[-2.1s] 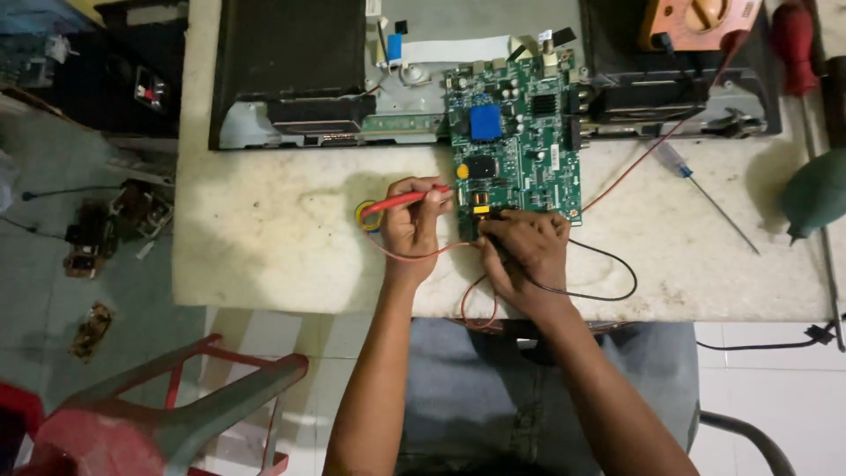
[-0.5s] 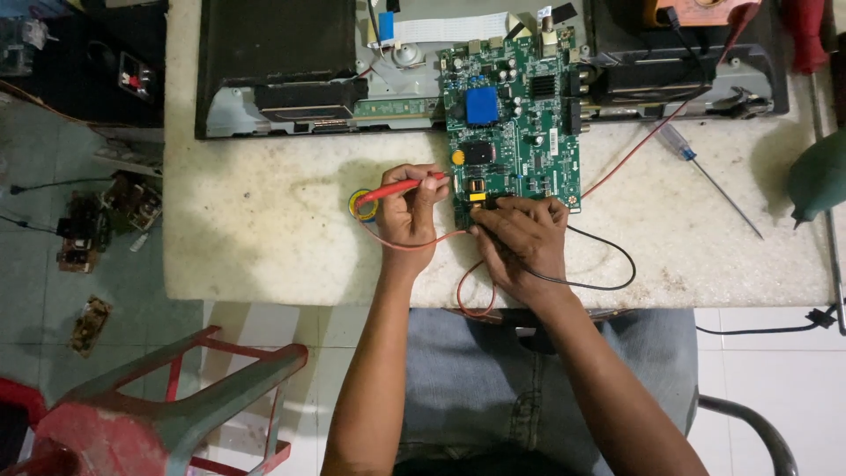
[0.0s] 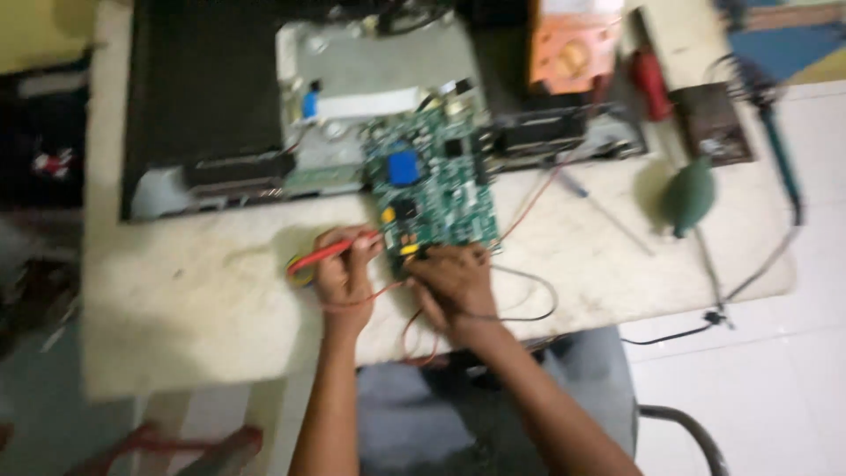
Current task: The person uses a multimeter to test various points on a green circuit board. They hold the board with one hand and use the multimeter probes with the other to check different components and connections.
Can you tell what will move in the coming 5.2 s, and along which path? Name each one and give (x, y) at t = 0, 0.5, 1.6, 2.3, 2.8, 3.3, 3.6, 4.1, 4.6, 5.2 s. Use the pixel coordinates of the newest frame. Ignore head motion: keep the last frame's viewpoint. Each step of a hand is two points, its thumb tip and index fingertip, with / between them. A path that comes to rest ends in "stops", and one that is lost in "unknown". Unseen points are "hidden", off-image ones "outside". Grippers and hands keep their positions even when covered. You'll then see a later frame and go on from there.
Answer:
black multimeter probe: (430, 287) (445, 278) (427, 239) (434, 239) (433, 237) (438, 243) (436, 241) (427, 258) (422, 259) (420, 256)
right hand: (411, 283)/(403, 269) (422, 266)/(421, 258) (405, 235)/(416, 238) (409, 233)/(418, 236) (408, 235)/(418, 234) (423, 238)/(421, 224) (421, 240)/(417, 223) (411, 258)/(408, 253) (403, 250)/(400, 247) (401, 244)/(399, 244)

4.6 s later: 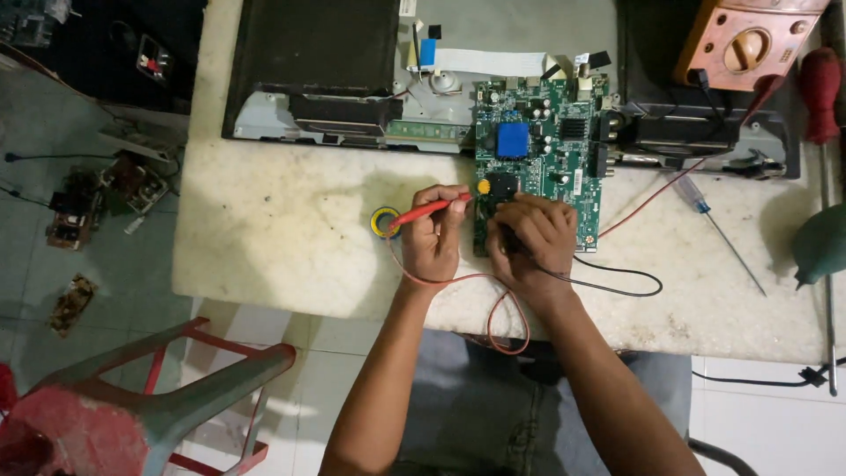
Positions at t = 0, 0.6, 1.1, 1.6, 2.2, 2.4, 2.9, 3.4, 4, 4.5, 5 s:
black multimeter probe: (512, 238) (511, 234) (511, 235) (512, 236) (632, 231) (625, 228) (633, 235) (538, 255) (527, 246) stops
right hand: (493, 224)/(492, 220) (494, 218)/(493, 217) (492, 221)/(493, 217) (495, 221)/(494, 217) (604, 223)/(608, 216) (586, 234)/(594, 217) (603, 234)/(607, 219) (515, 238)/(520, 222) (509, 231)/(510, 220) stops

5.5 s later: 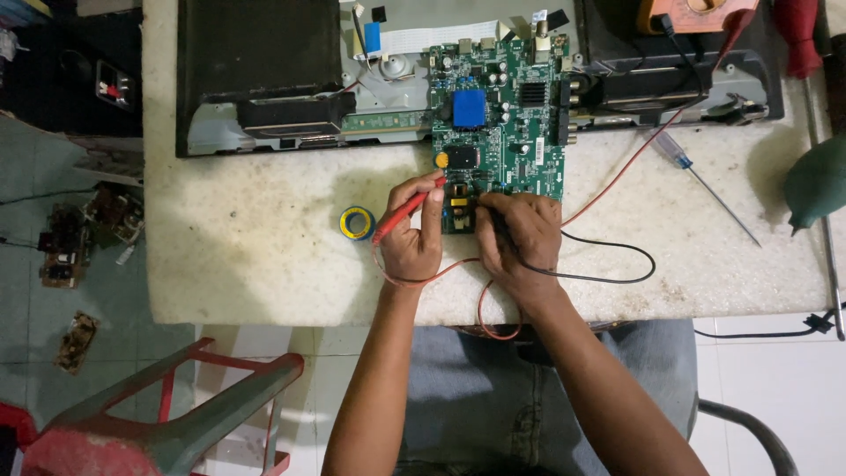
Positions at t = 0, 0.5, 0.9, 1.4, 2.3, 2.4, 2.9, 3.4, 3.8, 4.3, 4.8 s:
red multimeter probe: (407, 208) (407, 206) (435, 211) (442, 212) (443, 218) (443, 219) (441, 218) (494, 246) (512, 305) (625, 278) (551, 223)
black multimeter probe: (500, 223) (499, 222) (517, 223) (516, 223) (519, 226) (519, 227) (518, 226) (539, 252) (511, 268) (473, 291) (458, 242)
left hand: (438, 190)/(434, 185) (438, 191)/(434, 185) (463, 196)/(463, 187) (468, 196)/(469, 187) (471, 200)/(472, 194) (472, 200)/(472, 194) (472, 199)/(472, 193) (529, 226)/(531, 203) (520, 256)/(525, 246) (514, 308)/(522, 233) (470, 230)/(473, 195)
right hand: (482, 211)/(480, 198) (482, 209)/(480, 199) (500, 206)/(499, 199) (500, 206)/(499, 200) (503, 212)/(502, 204) (503, 211)/(502, 204) (505, 212)/(502, 205) (508, 237)/(539, 217) (536, 332)/(530, 281) (598, 290)/(596, 276) (536, 211)/(532, 196)

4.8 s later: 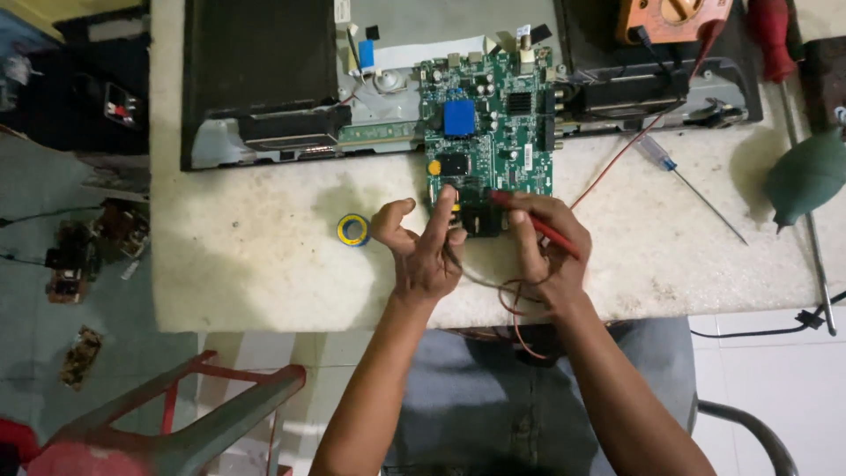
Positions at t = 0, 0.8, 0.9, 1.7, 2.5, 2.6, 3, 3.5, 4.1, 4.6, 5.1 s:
red multimeter probe: (535, 223) (529, 227) (527, 224) (527, 227) (527, 227) (527, 226) (527, 226) (527, 225) (524, 223) (524, 223) (511, 225)
black multimeter probe: (447, 243) (439, 229) (440, 230) (442, 231) (442, 229) (442, 231) (443, 230) (444, 229) (444, 226) (444, 228) (424, 222)
left hand: (459, 232)/(459, 198) (453, 220)/(457, 200) (456, 218)/(461, 196) (458, 215)/(465, 192) (457, 215)/(466, 193) (458, 214)/(467, 192) (457, 215)/(466, 194) (458, 214)/(467, 194) (458, 212)/(464, 187) (458, 212)/(466, 189) (434, 210)/(438, 188)
right hand: (521, 212)/(517, 198) (504, 208)/(502, 196) (506, 207)/(503, 196) (504, 209)/(503, 199) (502, 209)/(501, 200) (502, 208)/(501, 199) (502, 209)/(502, 198) (502, 209)/(501, 199) (502, 205)/(498, 193) (500, 207)/(498, 193) (481, 208)/(480, 194)

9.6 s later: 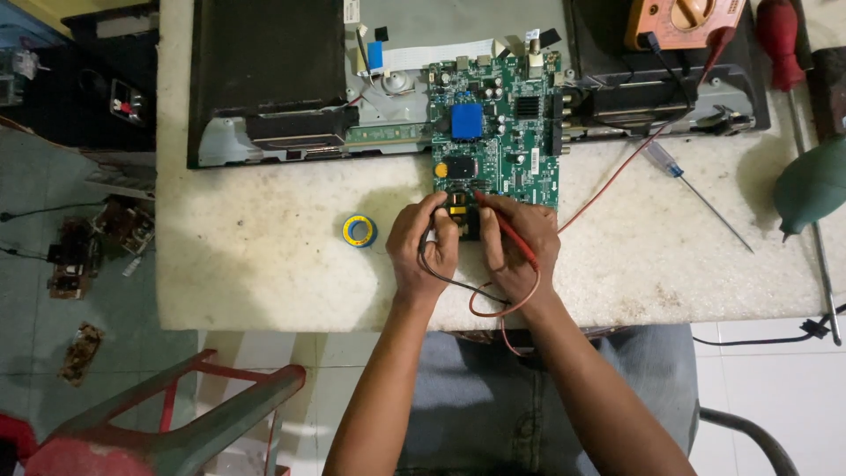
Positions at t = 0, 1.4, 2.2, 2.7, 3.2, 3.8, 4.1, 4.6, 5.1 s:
red multimeter probe: (508, 229) (509, 231) (508, 231) (508, 232) (508, 233) (507, 230) (564, 224) stops
black multimeter probe: (430, 223) (425, 228) (424, 228) (424, 228) (424, 228) (424, 228) (414, 208) stops
left hand: (437, 209)/(444, 191) (434, 212)/(442, 199) (434, 212)/(443, 199) (434, 213)/(441, 199) (433, 211)/(441, 198) (433, 212)/(441, 198) (421, 205)/(416, 185) stops
right hand: (483, 209)/(479, 199) (485, 214)/(484, 204) (484, 215)/(483, 205) (484, 215)/(483, 206) (484, 215)/(482, 206) (488, 213)/(487, 204) (550, 200)/(549, 192) stops

